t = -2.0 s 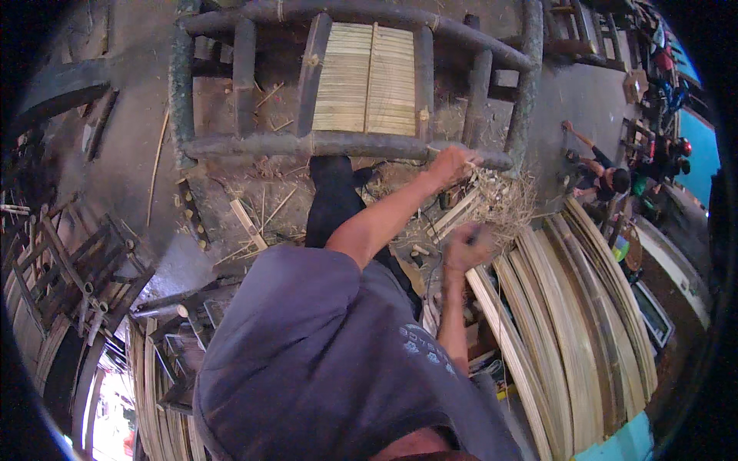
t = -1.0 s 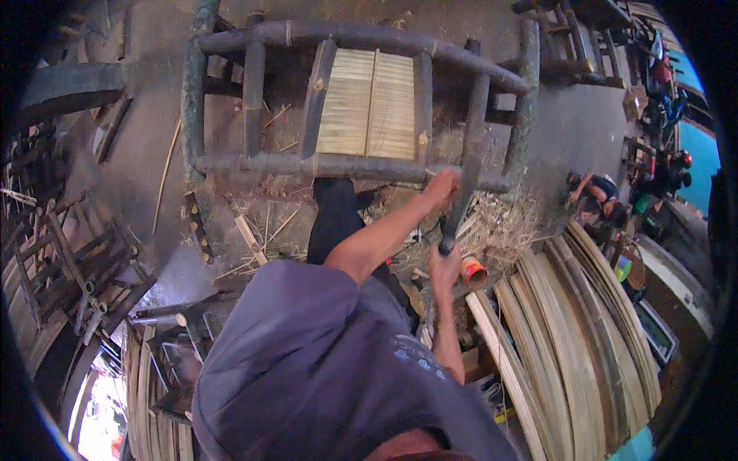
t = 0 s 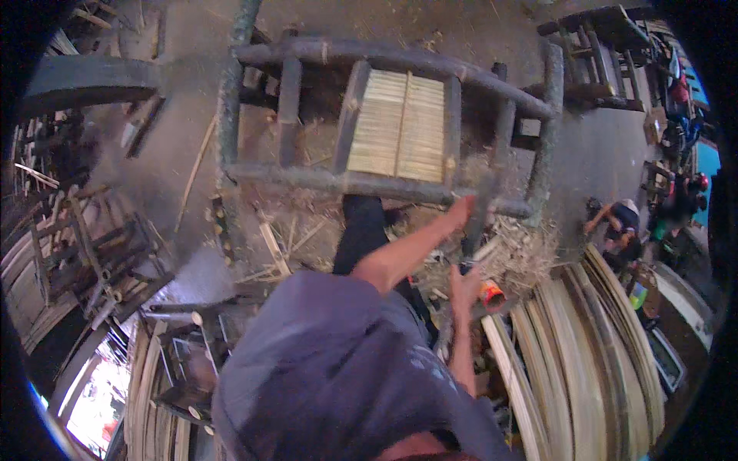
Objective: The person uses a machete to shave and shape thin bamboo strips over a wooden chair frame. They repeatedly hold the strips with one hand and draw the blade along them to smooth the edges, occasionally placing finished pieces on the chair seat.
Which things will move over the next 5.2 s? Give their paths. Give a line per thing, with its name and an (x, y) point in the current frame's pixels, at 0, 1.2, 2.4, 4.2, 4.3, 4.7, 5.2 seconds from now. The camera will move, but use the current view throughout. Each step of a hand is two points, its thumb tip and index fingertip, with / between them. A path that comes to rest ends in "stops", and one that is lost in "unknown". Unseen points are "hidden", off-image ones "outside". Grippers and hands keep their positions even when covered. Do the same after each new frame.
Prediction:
machete with black handle: (479, 219) (476, 255) (491, 220) (432, 204) (433, 205) (447, 224) (503, 238)
thin bamboo stick: (459, 197) (467, 203) hidden (433, 177) (433, 177) (448, 176) (464, 268)
left hand: (484, 201)/(489, 207) (487, 212)/(485, 208) (470, 218)/(472, 205) (418, 153)/(416, 157) (417, 151)/(415, 155) (429, 149)/(429, 154) (447, 257)/(443, 256)
right hand: (461, 256)/(467, 256) (503, 276)/(507, 270) (466, 238)/(471, 235) (424, 226)/(407, 229) (423, 226)/(406, 229) (433, 235)/(418, 230) (478, 259)/(473, 251)

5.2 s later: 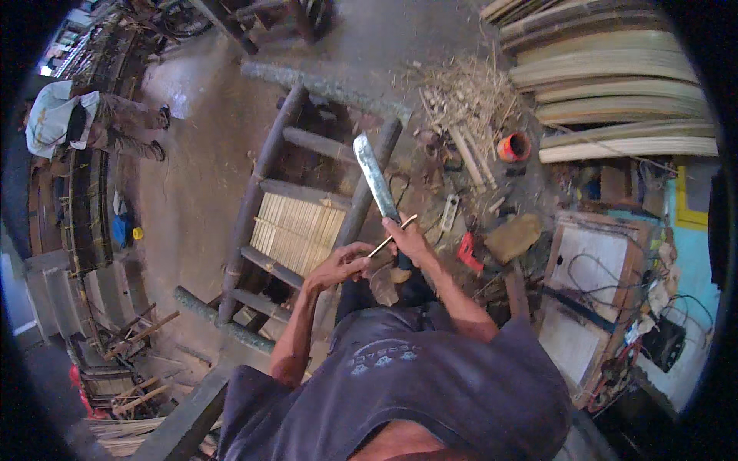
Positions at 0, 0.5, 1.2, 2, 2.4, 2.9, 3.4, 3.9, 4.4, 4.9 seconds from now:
machete with black handle: (377, 184) (487, 107) (373, 69) (335, 50) (338, 26) (317, 21) (305, 19) (297, 10) outside (349, 18)
thin bamboo stick: (391, 237) (364, 149) (384, 47) (334, 4) outside outside outside outside (382, 2) (370, 46)
left hand: (366, 258)/(372, 256) (371, 175)/(378, 166) (385, 65)/(387, 62) (354, 17)/(351, 16) (363, 6)/(359, 8) outside/(347, 2) outside outside (401, 4)/(392, 10) (377, 35)/(382, 39)
right hand: (388, 218)/(386, 218) (467, 170)/(470, 151) (420, 75)/(413, 66) (369, 26)/(361, 25) (370, 8)/(363, 9) (358, 4)/(350, 4) (340, 2)/(332, 4) outside outside (372, 19)/(360, 19)

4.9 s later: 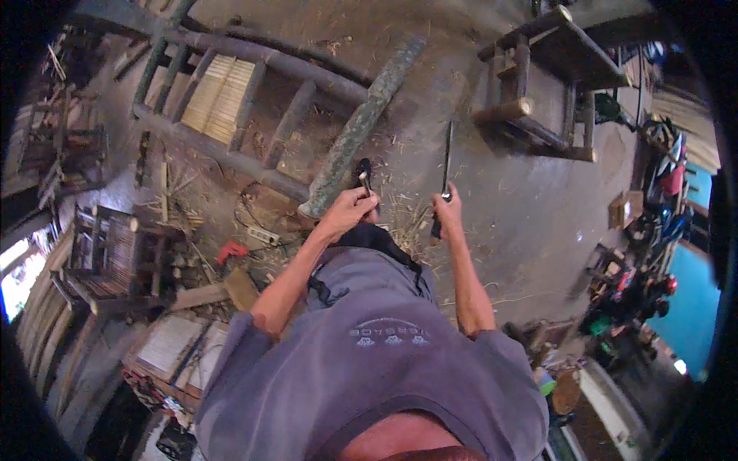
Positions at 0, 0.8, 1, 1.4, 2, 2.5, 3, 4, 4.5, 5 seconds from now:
machete with black handle: (447, 167) (442, 150) (439, 152) (397, 76) (386, 88) (389, 73) (381, 43) (464, 59) (428, 101) (386, 99)
thin bamboo stick: (366, 187) (334, 101) (336, 104) (372, 95) (377, 98) (379, 99) (376, 98) (383, 96) (381, 98) (375, 102)
left hand: (376, 199)/(378, 202) (349, 97)/(344, 95) (348, 99)/(343, 96) (373, 100)/(371, 97) (382, 103)/(378, 96) (387, 101)/(380, 97) (385, 105)/(377, 97) stops
right hand: (436, 194)/(447, 180) (441, 191)/(447, 176) (441, 189)/(446, 174) (412, 136)/(423, 112) (413, 118)/(421, 103) (421, 114)/(427, 101) (414, 102)/(425, 91) (419, 103)/(424, 91) (413, 104)/(419, 92) (422, 126)/(423, 112)

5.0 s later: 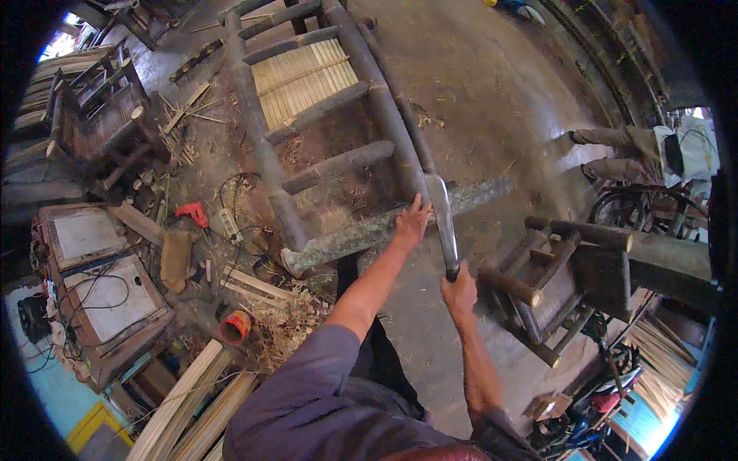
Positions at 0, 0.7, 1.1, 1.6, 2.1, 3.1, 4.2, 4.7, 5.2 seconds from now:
machete with black handle: (444, 225) (526, 242) (521, 198) (472, 257) (444, 212) (439, 203) (457, 208) (451, 214) (427, 212)
thin bamboo stick: (424, 207) hidden hidden hidden hidden (423, 210) (409, 209) stops
left hand: (429, 217)/(429, 206) (427, 217)/(429, 201) (426, 217)/(428, 201) (426, 217)/(426, 201) (425, 216)/(425, 200) (425, 218)/(417, 209) (400, 206)/(399, 207) (393, 208)/(392, 207) (391, 209)/(392, 207)
right hand: (454, 274)/(464, 263) (478, 254)/(493, 253) (466, 258)/(480, 255) (448, 269)/(463, 261) (446, 270)/(461, 262) (424, 238)/(422, 236) (442, 233)/(425, 237) (433, 234)/(416, 240) (420, 239)/(406, 242)

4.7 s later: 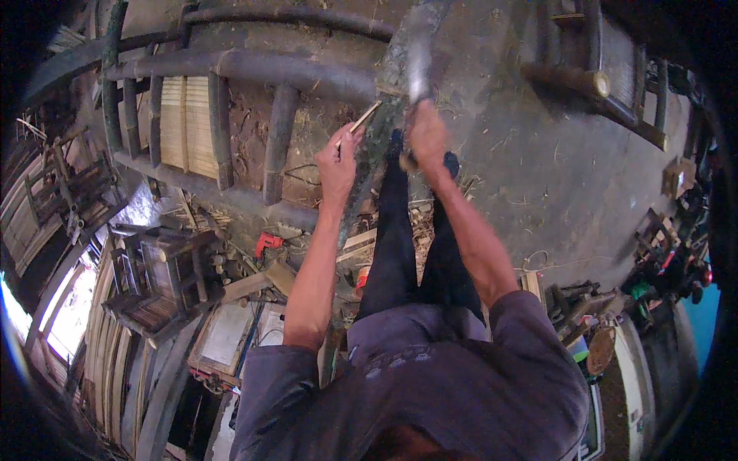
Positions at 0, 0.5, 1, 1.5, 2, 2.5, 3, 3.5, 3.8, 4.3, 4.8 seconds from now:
machete with black handle: (419, 67) (393, 89) (389, 101) (384, 100) (486, 149) (418, 201) (413, 140) (405, 141) (352, 191) (346, 195) (345, 224)
thin bamboo stick: (363, 118) (363, 120) (508, 152) (443, 140) (346, 141) (421, 211) (392, 332) (382, 349) (382, 375) (390, 378) (403, 388)
left hand: (347, 134)/(352, 126) (348, 137)/(351, 128) (509, 194)/(511, 161) (427, 180)/(431, 163) (353, 177)/(367, 163) (428, 262)/(442, 251) (404, 348)/(421, 340) (398, 360)/(419, 352) (395, 383)/(418, 377) (403, 386)/(426, 374) (405, 389)/(426, 387)
right hand: (419, 107)/(412, 123) (411, 124)/(405, 134) (390, 168)/(395, 138) (390, 162)/(391, 135) (483, 187)/(498, 157) (515, 219)/(515, 199) (497, 184)/(494, 157) (491, 193)/(486, 166) (469, 201)/(461, 169) (479, 188)/(470, 152) (482, 203)/(478, 178)

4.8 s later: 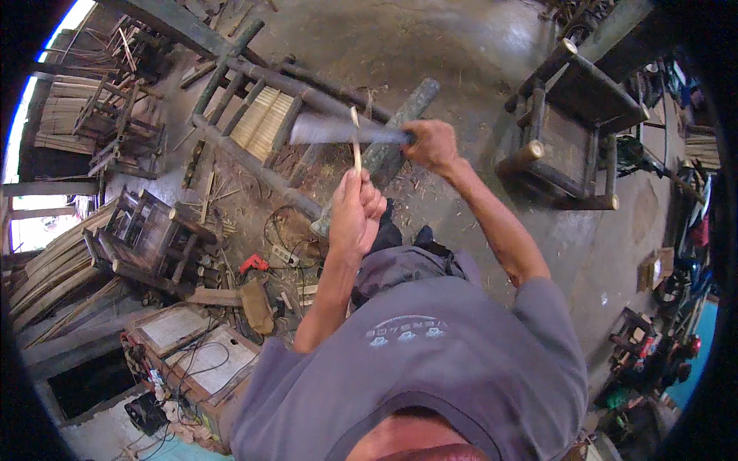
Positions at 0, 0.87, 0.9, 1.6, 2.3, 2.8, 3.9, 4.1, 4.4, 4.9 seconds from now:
machete with black handle: (349, 133) (365, 127) (351, 148) (349, 146) (349, 167) (419, 89) (389, 110) (353, 164) (418, 89) (362, 140)
thin bamboo stick: (356, 141) (368, 150) (370, 147) (357, 185) (356, 140) (365, 167) (366, 159) (371, 144) (365, 161) (374, 146)
left hand: (353, 173)/(365, 182) (361, 181)/(367, 191) (362, 178)/(368, 189) (329, 179)/(358, 197) (358, 170)/(366, 175) (367, 197)/(377, 203) (366, 185)/(377, 193) (370, 173)/(381, 180) (366, 188)/(379, 196) (369, 173)/(378, 182)
right hand: (412, 141)/(410, 126) (418, 148)/(414, 130) (413, 158)/(409, 141) (387, 170)/(388, 160) (407, 186)/(398, 169) (425, 137)/(429, 124) (427, 148)/(433, 136) (408, 176)/(408, 162) (439, 135)/(441, 129) (418, 168)/(415, 153)

